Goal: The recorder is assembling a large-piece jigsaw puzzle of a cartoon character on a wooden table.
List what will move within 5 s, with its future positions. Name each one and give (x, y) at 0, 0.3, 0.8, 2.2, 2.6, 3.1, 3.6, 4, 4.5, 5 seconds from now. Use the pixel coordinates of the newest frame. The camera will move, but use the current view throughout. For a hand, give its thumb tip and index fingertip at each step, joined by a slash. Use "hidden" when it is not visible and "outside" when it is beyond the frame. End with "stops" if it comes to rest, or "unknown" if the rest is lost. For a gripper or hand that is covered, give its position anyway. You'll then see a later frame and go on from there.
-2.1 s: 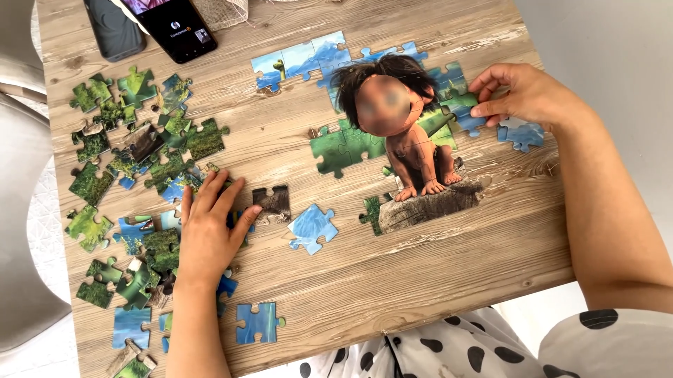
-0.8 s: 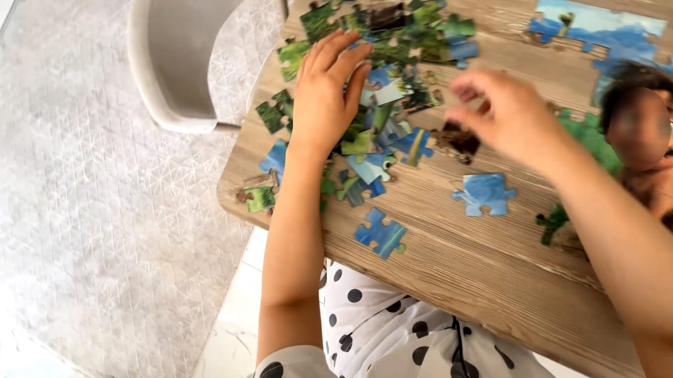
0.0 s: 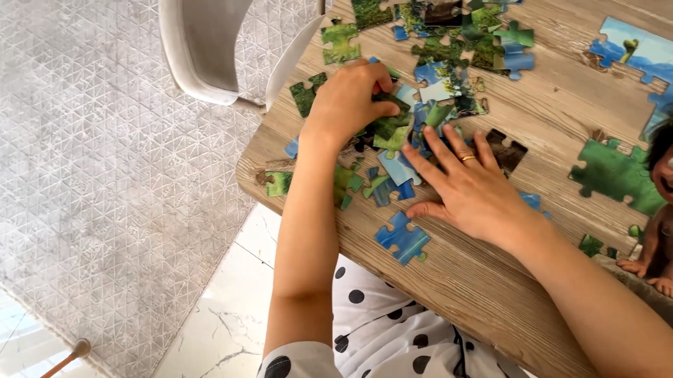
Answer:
light green dinosaur-tail puzzle piece: hidden hidden hidden (393, 134) (405, 131) (532, 115) outside outside outside outside
left hand: (396, 111)/(385, 88) (420, 140)/(409, 107) (395, 118)/(385, 88) (392, 138)/(389, 92) (394, 156)/(391, 106) (461, 113)/(464, 99) (456, 117)/(461, 104) (456, 121)/(460, 109) stops
right hand: (409, 213)/(404, 144) (449, 171)/(469, 107) (453, 176)/(463, 119) (423, 177)/(428, 120) (428, 171)/(443, 110) (559, 128)/(555, 116) outside outside outside outside

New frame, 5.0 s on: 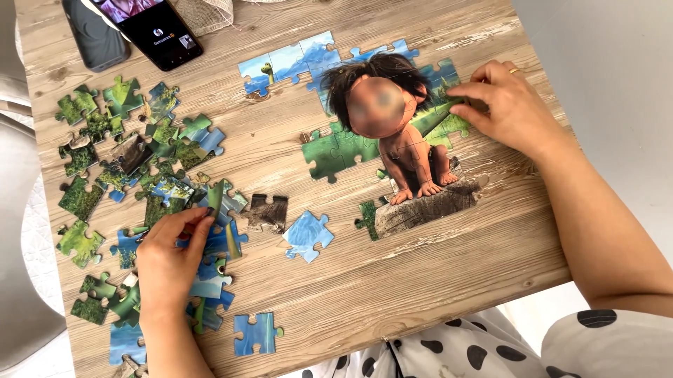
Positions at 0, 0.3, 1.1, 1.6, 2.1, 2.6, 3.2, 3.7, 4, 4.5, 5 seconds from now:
brown rock puzzle piece: (267, 212) (267, 212) (267, 212) (267, 212) (267, 212) (254, 191) (449, 116) (467, 143) (466, 145) (469, 145) (310, 176)
light blue puzzle piece: (307, 235) (307, 235) (307, 235) (276, 250) (253, 245) stops
left hand: (208, 220)/(200, 210) (207, 221)/(200, 211) (190, 219)/(188, 211) (155, 227)/(152, 221) (82, 240)/(79, 236) (133, 226)/(130, 221) (193, 221)/(191, 212) (194, 215)/(191, 208) (195, 214)/(192, 207) (196, 213)/(194, 206) (119, 216)/(115, 209)
right hand: (454, 112)/(451, 93) (460, 109)/(453, 94) (412, 146)/(405, 132) (300, 263)/(281, 248) (269, 219)/(257, 186) (269, 190)/(264, 169) (470, 106)/(459, 89) (476, 128)/(467, 121) (472, 131)/(463, 120) (479, 130)/(468, 117) (328, 154)/(312, 144)

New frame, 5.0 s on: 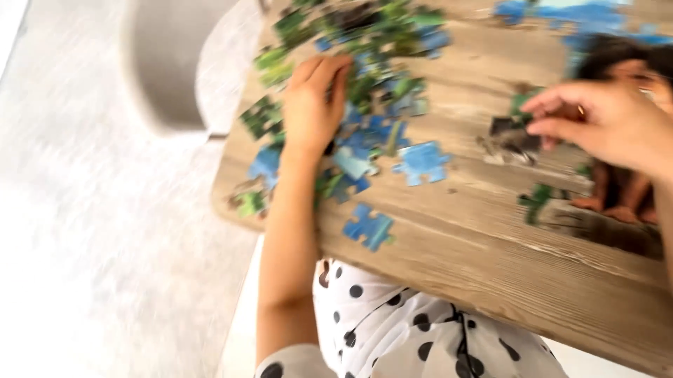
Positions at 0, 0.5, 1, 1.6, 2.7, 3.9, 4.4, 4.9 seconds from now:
brown rock puzzle piece: (511, 140) (405, 66) stops
green and tan puzzle piece: (249, 202) (249, 202) (249, 202) (255, 177) (241, 173) (247, 188) stops
left hand: (342, 71)/(347, 63) (296, 56)/(304, 41) (219, 183)/(191, 166) (267, 185)/(223, 158) (249, 179)/(219, 156) (299, 130)/(303, 107) (346, 102)/(361, 72) (347, 102)/(345, 66)
right hand: (538, 130)/(527, 111) (396, 150)/(397, 132) (358, 241)/(340, 184) (356, 238)/(342, 171) (356, 236)/(344, 169) (358, 238)/(347, 172) (359, 238)/(351, 172) (362, 244)/(351, 176)

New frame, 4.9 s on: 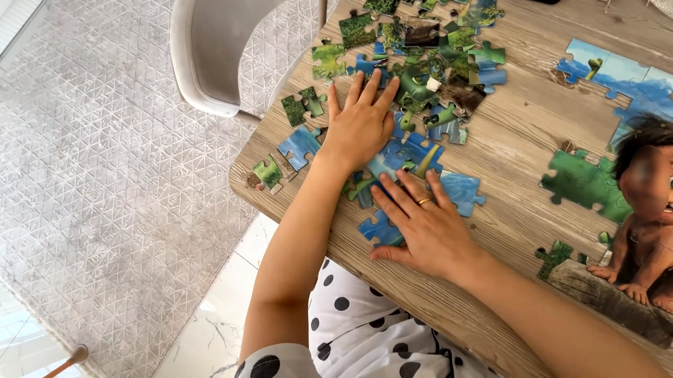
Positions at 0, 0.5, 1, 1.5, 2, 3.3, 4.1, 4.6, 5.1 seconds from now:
blue dinosaur-neck puzzle piece: (421, 154) (421, 154) (421, 154) (421, 154) (421, 154) (432, 163) (536, 110) (569, 102) (580, 102)
left hand: (388, 114)/(396, 78) (386, 120)/(386, 107) (403, 134)/(378, 96) (403, 135)/(384, 90) (395, 104)/(407, 85) (425, 175)/(434, 141) (528, 100)/(518, 96) (564, 91)/(564, 81) (581, 115)/(586, 98)
right hand: (371, 258)/(376, 188) (369, 261)/(371, 197) (371, 259)/(373, 195) (371, 262)/(372, 197) (368, 264)/(370, 198) (371, 266)/(374, 201) (631, 135)/(663, 99) (630, 131)/(659, 105) (625, 134)/(654, 106)

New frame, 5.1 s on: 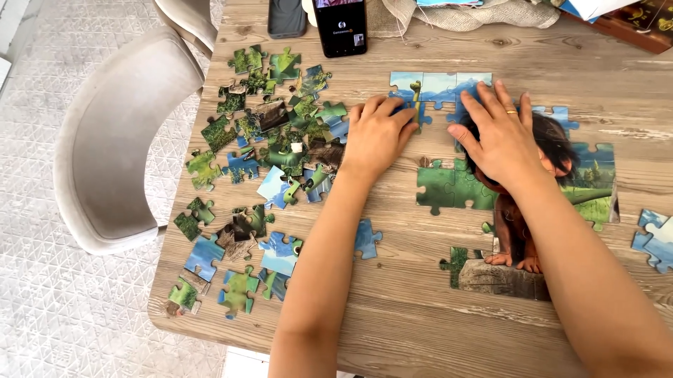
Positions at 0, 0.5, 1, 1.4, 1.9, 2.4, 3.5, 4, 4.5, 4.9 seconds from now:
blue dinosaur-neck puzzle piece: (411, 114) (412, 115) (408, 112) (408, 113) (411, 114) (411, 115) (383, 102) stops
left hand: (414, 126)/(411, 111) (414, 126)/(412, 112) (408, 126)/(397, 96) (408, 127)/(398, 106) (410, 126)/(412, 110) (410, 127)/(413, 106) (259, 101)/(247, 72) (242, 231)/(217, 207) (218, 237)/(174, 222) (226, 234)/(216, 221)
right hand: (450, 129)/(465, 95) (449, 130)/(464, 96) (449, 131)/(465, 97) (449, 132)/(466, 97) (448, 132)/(465, 97) (448, 133)/(464, 98) (448, 126)/(460, 95) (324, 192)/(314, 143) (228, 252)/(203, 211) (252, 227)/(237, 201)

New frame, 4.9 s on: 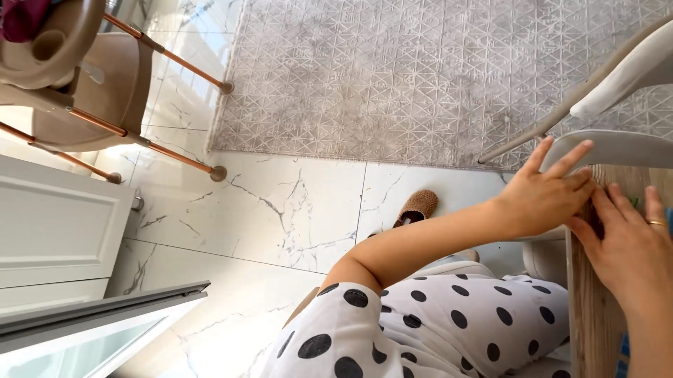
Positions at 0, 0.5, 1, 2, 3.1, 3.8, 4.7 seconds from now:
left hand: (572, 202)/(584, 184) (574, 222)/(584, 172) outside outside outside outside outside
right hand: (568, 219)/(602, 195) (552, 232)/(602, 193) outside outside outside outside outside

